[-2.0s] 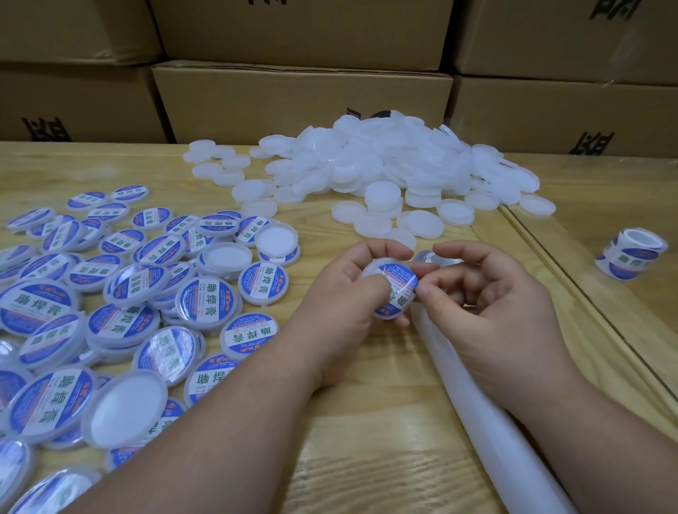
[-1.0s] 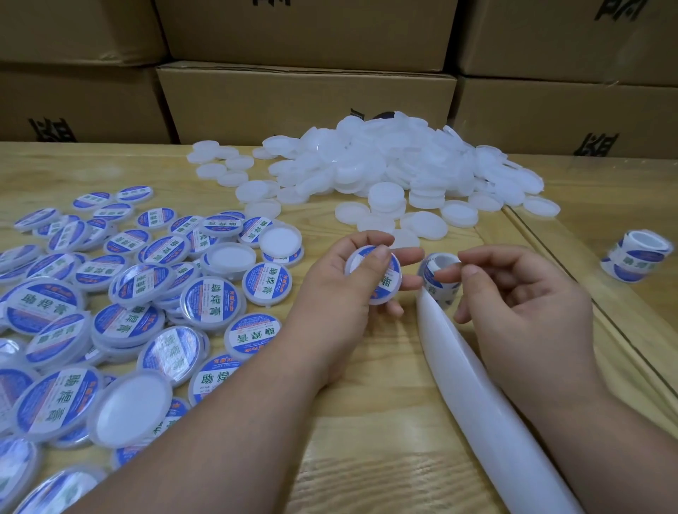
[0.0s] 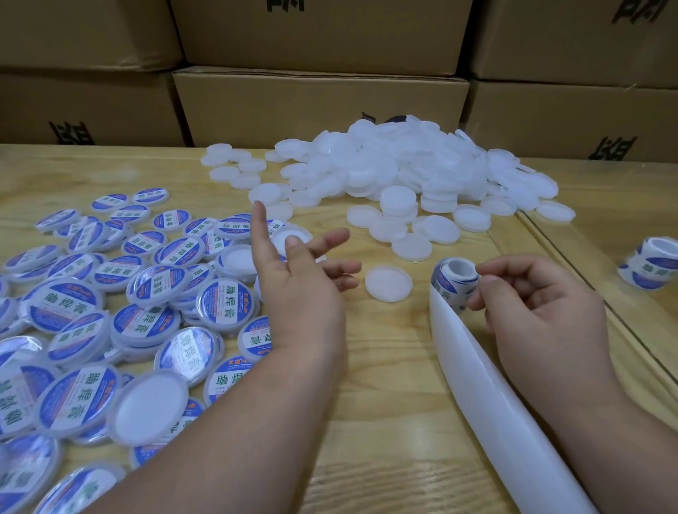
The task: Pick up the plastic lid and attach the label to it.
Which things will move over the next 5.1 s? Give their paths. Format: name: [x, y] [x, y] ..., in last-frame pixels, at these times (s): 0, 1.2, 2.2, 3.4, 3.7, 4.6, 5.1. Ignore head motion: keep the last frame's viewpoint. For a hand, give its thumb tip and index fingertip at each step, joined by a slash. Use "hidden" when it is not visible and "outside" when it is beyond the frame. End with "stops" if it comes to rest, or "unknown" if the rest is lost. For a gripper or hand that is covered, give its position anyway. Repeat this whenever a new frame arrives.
round translucent plastic lid: [389, 283] hidden [406, 295] [399, 289] [358, 265] [381, 289] [395, 278]
label roll with white backing strip: [454, 281] [458, 274] [460, 278] [461, 276] [452, 261] [450, 280] [450, 280]
round blue and white label: hidden hidden hidden hidden [403, 262] [437, 263] [408, 280]
left hand: [289, 235]/[261, 199] [438, 272]/[441, 276] [459, 305]/[449, 285] [420, 284]/[438, 276] [371, 262]/[395, 244] [379, 266]/[405, 247] [383, 243]/[416, 249]
right hand: [484, 279]/[476, 277] [443, 272]/[428, 297] [444, 291]/[436, 299] [461, 310]/[434, 294] [470, 311]/[451, 288] [456, 283]/[452, 276] [432, 292]/[461, 236]

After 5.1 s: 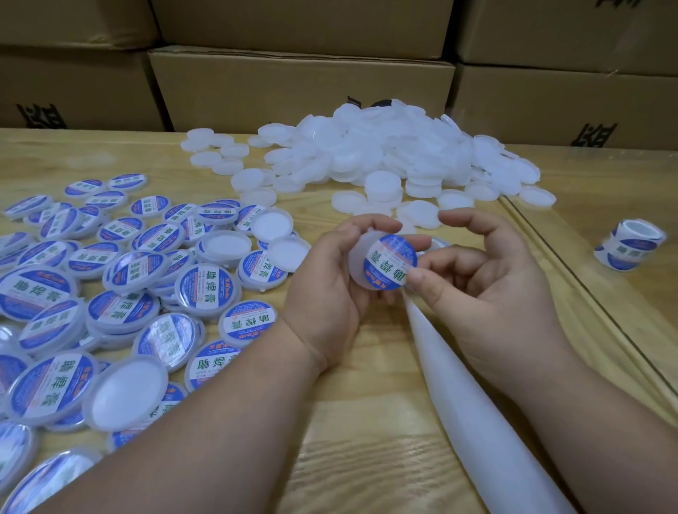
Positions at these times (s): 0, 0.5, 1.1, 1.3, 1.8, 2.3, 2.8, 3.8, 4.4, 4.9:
round translucent plastic lid: [376, 261] [386, 264] [376, 255] [353, 250] [352, 247] [325, 225] [299, 229] [251, 236] stops
round translucent plastic lid: [395, 231] [395, 231] [395, 231] [395, 231] [395, 231] [395, 231] [395, 231] [395, 231] [398, 249] [394, 258]
round blue and white label: [389, 262] [389, 265] [378, 255] [354, 250] [352, 244] [326, 223] [300, 228] [251, 235] stops
left hand: [365, 226]/[397, 231] [385, 251]/[406, 237] [379, 219]/[392, 221] [355, 219]/[360, 212] [356, 248]/[359, 210] [301, 209]/[316, 189] [264, 218]/[195, 196] [374, 257]/[394, 214] [390, 254]/[390, 245] [395, 261]/[383, 245]
right hand: [411, 273]/[440, 216] [403, 274]/[430, 225] [419, 264]/[435, 221] [453, 261]/[449, 233] [462, 260]/[452, 243] [462, 262]/[452, 250] [461, 264]/[450, 254] [459, 263]/[447, 258] [437, 282]/[419, 284] [412, 247]/[420, 292]

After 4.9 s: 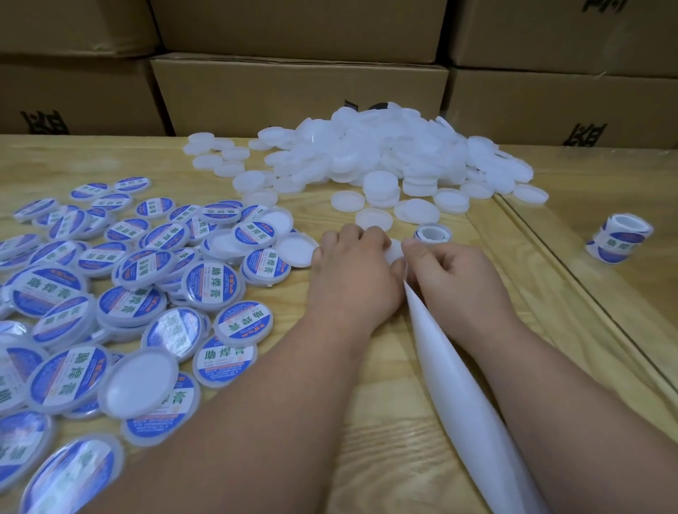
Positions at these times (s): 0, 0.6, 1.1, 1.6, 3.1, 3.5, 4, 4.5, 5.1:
round translucent plastic lid: [393, 252] [378, 241] [371, 227] [386, 248] [356, 229] [350, 227] [357, 232] [370, 216] [386, 228]
label roll with white backing strip: [432, 240] [429, 237] [440, 232] [434, 227] [425, 210] [428, 229] [432, 225] stops
round blue and white label: hidden hidden hidden hidden [392, 235] [394, 223] [411, 224] [412, 214] [392, 229]
left hand: [394, 256]/[382, 241] [385, 257]/[395, 221] [374, 228]/[391, 214] [410, 248]/[419, 224] [372, 236]/[387, 225] [367, 229]/[382, 215] [385, 219]/[403, 221] [354, 201]/[372, 186] [381, 216]/[398, 198]
right hand: [410, 240]/[418, 284] [390, 250]/[407, 280] [418, 263]/[424, 277] [411, 246]/[410, 258] [442, 259]/[425, 231] [430, 240]/[430, 226] [419, 238]/[429, 235] [432, 221]/[455, 209] [411, 233]/[432, 221]

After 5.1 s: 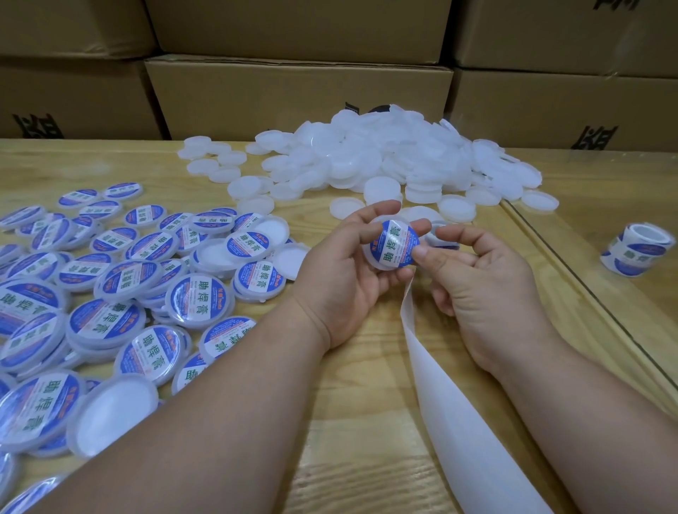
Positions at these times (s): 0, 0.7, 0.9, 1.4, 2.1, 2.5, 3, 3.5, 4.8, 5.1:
round translucent plastic lid: [387, 243] [389, 243] [389, 243] [387, 242] [343, 225] [332, 217] [274, 215] [282, 301] stops
round translucent plastic lid: [375, 228] [375, 228] [375, 228] [375, 228] [375, 228] [375, 228] [375, 228] [375, 228] [358, 227] [402, 254]
round blue and white label: [393, 244] [393, 245] [392, 245] [389, 242] [343, 224] [335, 216] [274, 214] [282, 299] stops
left hand: [382, 228]/[401, 209] [388, 224]/[401, 208] [387, 225]/[402, 208] [406, 242]/[397, 203] [377, 206]/[348, 198] [313, 189]/[332, 198] [305, 215]/[310, 207] [327, 204]/[344, 202] [396, 206]/[402, 221] [418, 271]/[428, 249]
right hand: [414, 247]/[436, 234] [414, 248]/[434, 236] [414, 250]/[434, 237] [431, 245]/[432, 236] [444, 249]/[433, 244] [444, 251]/[432, 245] [445, 250]/[432, 244] [446, 250]/[433, 245] [457, 243]/[469, 238] [462, 245]/[464, 229]

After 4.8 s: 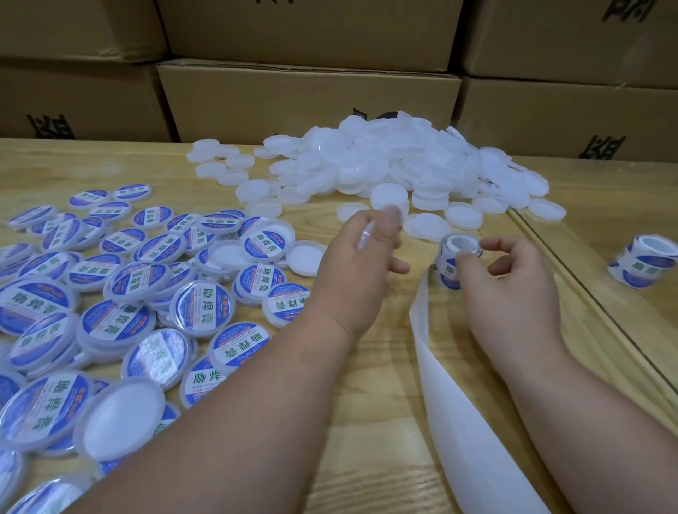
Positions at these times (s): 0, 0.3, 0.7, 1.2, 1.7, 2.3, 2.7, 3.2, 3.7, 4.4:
round translucent plastic lid: [367, 234] [410, 261] [439, 292] hidden hidden [405, 272] [401, 271] [392, 267] [386, 264] [352, 243]
label roll with white backing strip: [459, 260] [459, 256] [468, 243] [462, 252] [460, 249] [456, 255] [458, 255] [459, 244] [456, 245] [445, 246]
left hand: [405, 214]/[411, 229] [425, 279]/[436, 257] [449, 307]/[475, 299] unknown
right hand: [465, 252]/[476, 247] [469, 253]/[471, 238] [469, 256]/[470, 236] [450, 248]/[451, 280] [442, 261]/[449, 288] [445, 279]/[440, 297] [438, 280]/[436, 294] [430, 288]/[418, 283] [434, 292]/[420, 270] [437, 271]/[434, 256]

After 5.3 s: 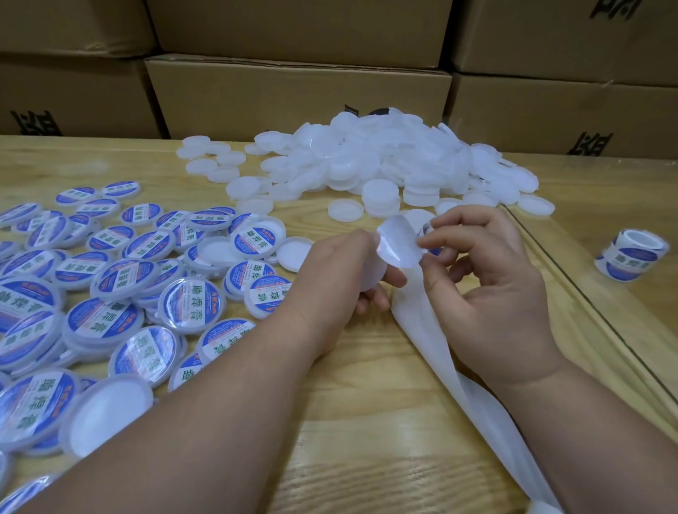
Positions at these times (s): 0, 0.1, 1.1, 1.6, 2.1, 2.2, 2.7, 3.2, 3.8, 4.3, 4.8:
round translucent plastic lid: [372, 271] [372, 271] [380, 259] [382, 260] [375, 252] [373, 251] [362, 247] [340, 227] [287, 221] [252, 269] [252, 269]
round blue and white label: [398, 242] [402, 236] [385, 260] [384, 262] [376, 253] [374, 251] [362, 246] [339, 226] [286, 218] hidden hidden
left hand: [372, 241]/[395, 257] [373, 238]/[395, 258] [375, 249]/[401, 233] [377, 256]/[409, 229] [380, 271]/[397, 227] [385, 271]/[393, 229] [396, 246]/[378, 228] [348, 221]/[337, 197] [304, 225]/[302, 209] [372, 252]/[400, 231] [362, 249]/[362, 209]
right hand: [420, 263]/[417, 244] [418, 263]/[416, 249] [404, 260]/[449, 204] [404, 261]/[443, 209] [414, 259]/[435, 217] [423, 259]/[435, 219] [455, 253]/[449, 232] [468, 254]/[465, 232] [466, 259]/[459, 246] [463, 259]/[453, 245] [454, 266]/[441, 257]

